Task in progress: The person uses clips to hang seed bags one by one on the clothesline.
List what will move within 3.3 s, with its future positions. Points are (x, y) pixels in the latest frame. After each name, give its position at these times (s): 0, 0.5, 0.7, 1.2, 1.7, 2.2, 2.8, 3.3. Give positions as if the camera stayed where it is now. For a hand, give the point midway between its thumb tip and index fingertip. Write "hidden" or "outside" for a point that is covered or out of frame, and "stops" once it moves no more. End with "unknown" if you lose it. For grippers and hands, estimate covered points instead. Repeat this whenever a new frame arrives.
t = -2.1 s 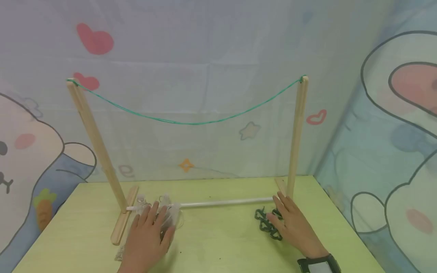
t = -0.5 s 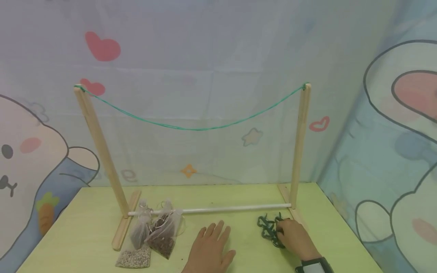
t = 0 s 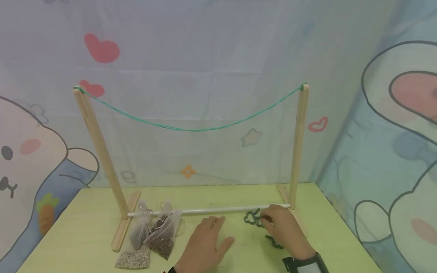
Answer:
mesh bag of brown seeds: (163, 239) (163, 239) (163, 239) (163, 239) (163, 239) (167, 244) (170, 248) (171, 247)
dark green plastic clip: (253, 218) (232, 227) (229, 228) (226, 221) (230, 223) (238, 217) (238, 221) (240, 222)
left hand: (234, 219) (233, 219) (233, 222) (232, 218) (234, 218) (194, 203) (186, 209) (187, 212)
right hand: (263, 215) (245, 221) (242, 222) (238, 213) (240, 212) (245, 208) stops

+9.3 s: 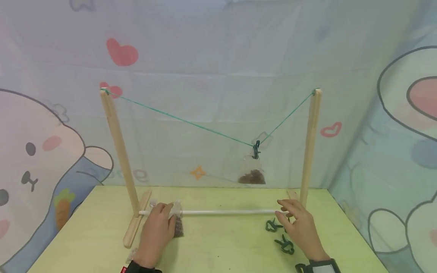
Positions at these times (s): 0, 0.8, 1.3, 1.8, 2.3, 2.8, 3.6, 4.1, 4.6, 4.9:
dark green plastic clip: (285, 244) (285, 244) (284, 247) (281, 245) (265, 232) (244, 215) (243, 217) (248, 218) stops
left hand: (184, 204) (211, 216) (247, 228) (252, 233) (249, 224) (250, 211) (238, 206) (193, 199) (189, 202) (188, 203)
right hand: (278, 201) (277, 214) (279, 227) (280, 233) (267, 220) (251, 208) (251, 207) (255, 208) stops

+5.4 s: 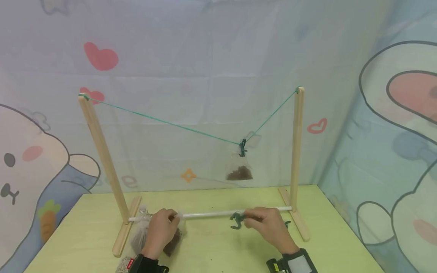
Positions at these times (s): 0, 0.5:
mesh bag of dark reddish-brown seeds: (174, 238) (189, 221)
dark green plastic clip: (237, 220) (240, 206)
left hand: (189, 211) (199, 196)
right hand: (246, 211) (251, 199)

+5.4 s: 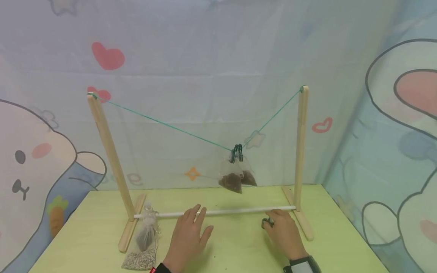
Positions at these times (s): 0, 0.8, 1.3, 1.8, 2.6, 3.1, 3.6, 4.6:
dark green plastic clip: (267, 223) (267, 226) (262, 226) (237, 220) (227, 217) (230, 219) (237, 219) (240, 217)
left hand: (216, 211) (227, 221) (228, 220) (232, 214) (235, 214) (239, 215) (218, 208) (159, 212)
right hand: (267, 211) (274, 223) (271, 224) (250, 217) (241, 209) (242, 209) (246, 206) (249, 205)

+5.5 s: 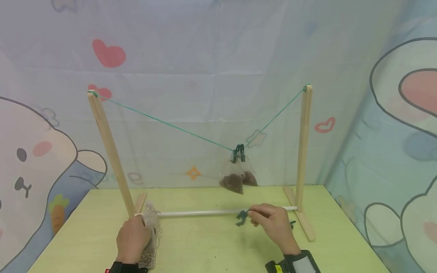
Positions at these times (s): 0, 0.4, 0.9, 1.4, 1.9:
mesh bag of pale seeds: (148, 258) (149, 256) (177, 243) (197, 224) (207, 199)
dark green plastic clip: (242, 218) (241, 218) (238, 217) (235, 200) (232, 163)
left hand: (156, 221) (159, 224) (183, 223) (202, 204) (213, 177)
right hand: (251, 205) (250, 205) (250, 205) (247, 195) (244, 164)

